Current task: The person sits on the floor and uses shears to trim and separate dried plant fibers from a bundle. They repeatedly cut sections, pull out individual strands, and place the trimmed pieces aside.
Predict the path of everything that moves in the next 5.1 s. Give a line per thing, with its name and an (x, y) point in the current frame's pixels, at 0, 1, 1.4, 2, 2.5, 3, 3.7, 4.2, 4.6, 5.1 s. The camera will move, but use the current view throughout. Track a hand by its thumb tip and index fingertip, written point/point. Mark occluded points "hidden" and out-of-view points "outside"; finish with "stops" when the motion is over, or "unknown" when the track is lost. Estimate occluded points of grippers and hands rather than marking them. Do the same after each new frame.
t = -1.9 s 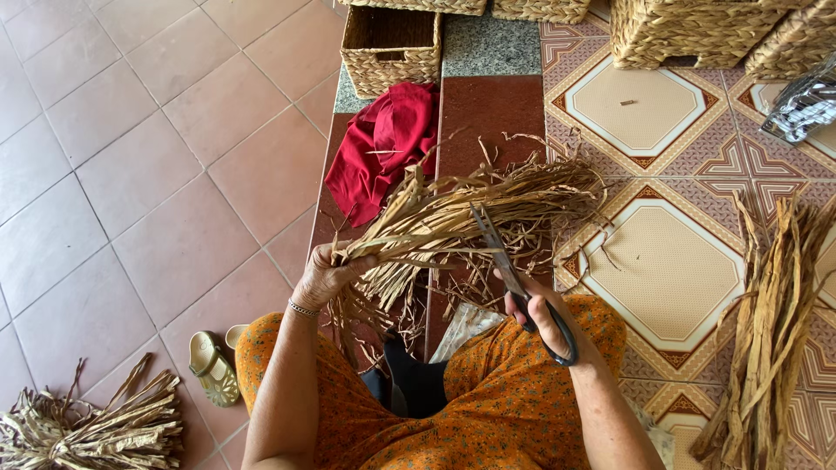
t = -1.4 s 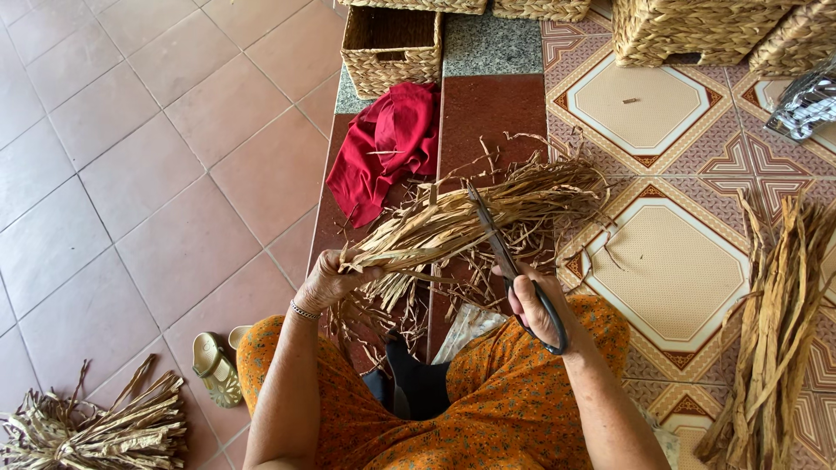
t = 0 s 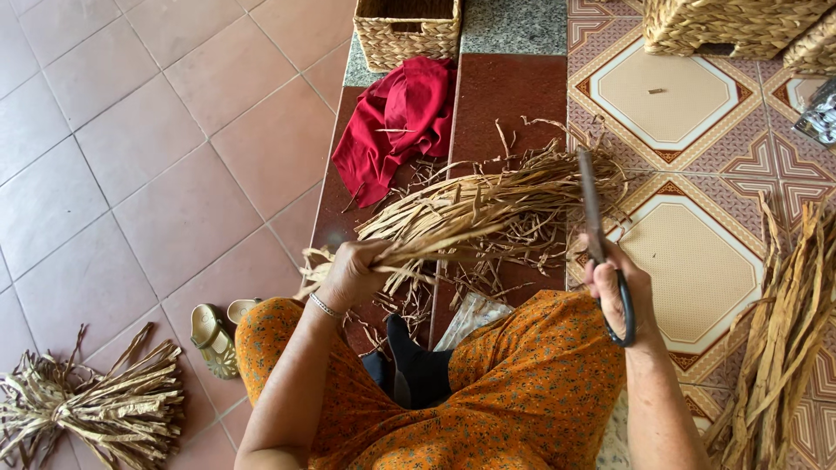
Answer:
black-handled shears: (598, 251) (523, 263) (513, 264) (521, 239) (489, 257) (481, 243) (466, 233) (480, 253) stops
handful of dried plant fibers: (398, 256) (408, 231) (368, 212) (372, 224) (369, 217) (386, 194) (398, 181) (384, 218) (399, 212) (686, 262)
left hand: (400, 265)/(405, 247) (428, 236)/(428, 239) (381, 201)/(381, 204) (385, 225)/(382, 229) (401, 225)/(397, 196) (408, 203)/(408, 187) (419, 184)/(420, 176) (366, 149)/(379, 163) (380, 136)/(384, 147) (685, 283)/(686, 194)
right hand: (603, 271)/(585, 243) (517, 234)/(528, 216) (514, 276)/(503, 274) (556, 245)/(502, 235) (480, 262)/(494, 262) (480, 273)/(492, 242) (430, 291)/(448, 234) (421, 313)/(415, 276) (447, 333)/(448, 311) (639, 371)/(663, 348)

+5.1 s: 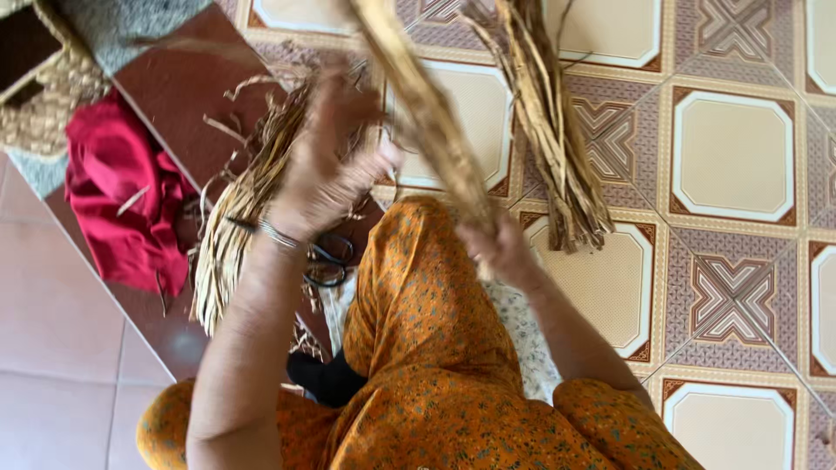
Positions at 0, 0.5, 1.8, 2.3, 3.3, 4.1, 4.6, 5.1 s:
black-handled shears: (298, 248) (298, 248) (298, 248) (297, 238) (394, 153) stops
handful of dried plant fibers: (425, 111) (556, 113) hidden hidden hidden hidden hidden hidden
handful of dried plant fibers: hidden hidden hidden hidden (262, 218) (330, 256) (341, 230) (341, 227)
left hand: (383, 163)/(332, 73) (332, 250)/(334, 232) (267, 270)/(235, 257) (278, 274)/(237, 267) (248, 267)/(230, 265) (317, 300)/(321, 263) (299, 241)/(266, 209) (313, 246)/(315, 252)
right hand: (462, 227)/(468, 190) (568, 201)/(603, 175) (343, 252)/(334, 235) (334, 250)/(319, 230) (375, 183)/(388, 164) (311, 198)/(313, 203) (322, 198)/(319, 202) (325, 184)/(330, 192)

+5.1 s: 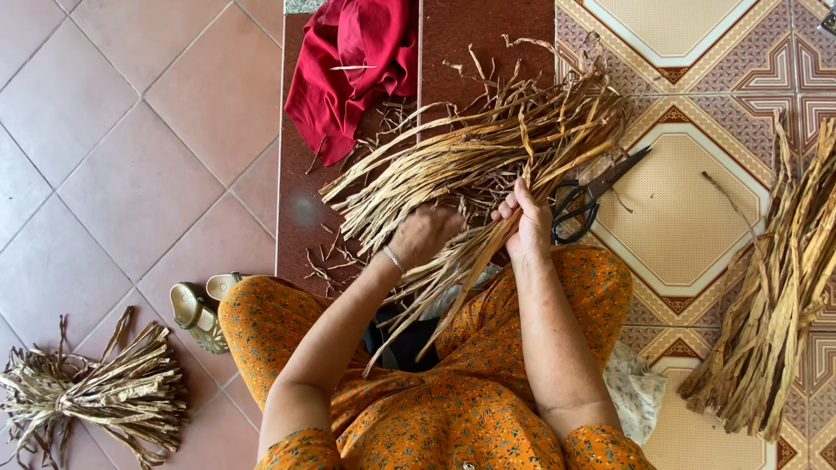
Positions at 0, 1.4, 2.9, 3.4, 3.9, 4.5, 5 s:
handful of dried plant fibers: (503, 225) (728, 158) (411, 188) (401, 199) (403, 197) (402, 191) (404, 200)
left hand: (463, 220)/(456, 223) (543, 286)/(562, 165) (435, 201)/(441, 205) (433, 205)/(431, 201) (443, 215)/(439, 196) (439, 209)/(445, 199) (431, 209)/(435, 199)
right hand: (522, 180)/(518, 188) (638, 167)/(673, 147) (485, 180)/(464, 181) (501, 253)/(478, 240) (503, 255)/(489, 238) (450, 279)/(459, 272) (482, 286)/(486, 289)

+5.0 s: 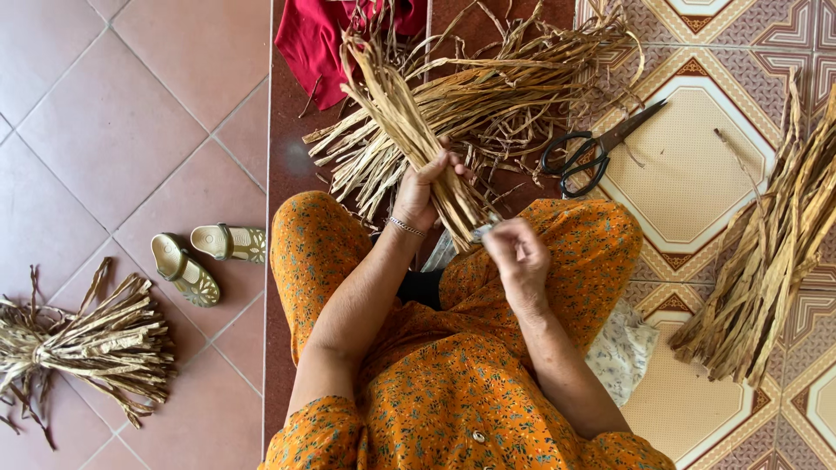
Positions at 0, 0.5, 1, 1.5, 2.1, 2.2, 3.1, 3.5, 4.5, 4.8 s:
black-handled shears: (602, 145) (602, 145) (602, 145) (602, 145) (602, 145) (602, 145) (602, 145) (602, 145) (601, 151) (620, 142)
handful of dried plant fibers: (415, 141) (423, 152) (425, 153) (414, 216) (378, 209) (373, 212) (383, 217) (384, 200) (338, 190) (329, 189)
left hand: (444, 152)/(447, 141) (466, 179)/(465, 159) (475, 206)/(476, 186) (409, 303)/(421, 298) (275, 357)/(277, 362) (271, 350)/(268, 357) (357, 256)/(325, 185) (420, 190)/(403, 156) (366, 162)/(366, 166) (352, 158)/(352, 164)
right hand: (495, 232)/(499, 236) (539, 206)/(504, 187) (531, 210)/(488, 200) (422, 172)/(398, 161) (425, 135)/(410, 123) (432, 130)/(415, 129) (455, 136)/(428, 170) (425, 159)/(413, 147) (572, 162)/(601, 157) (599, 159)/(603, 157)

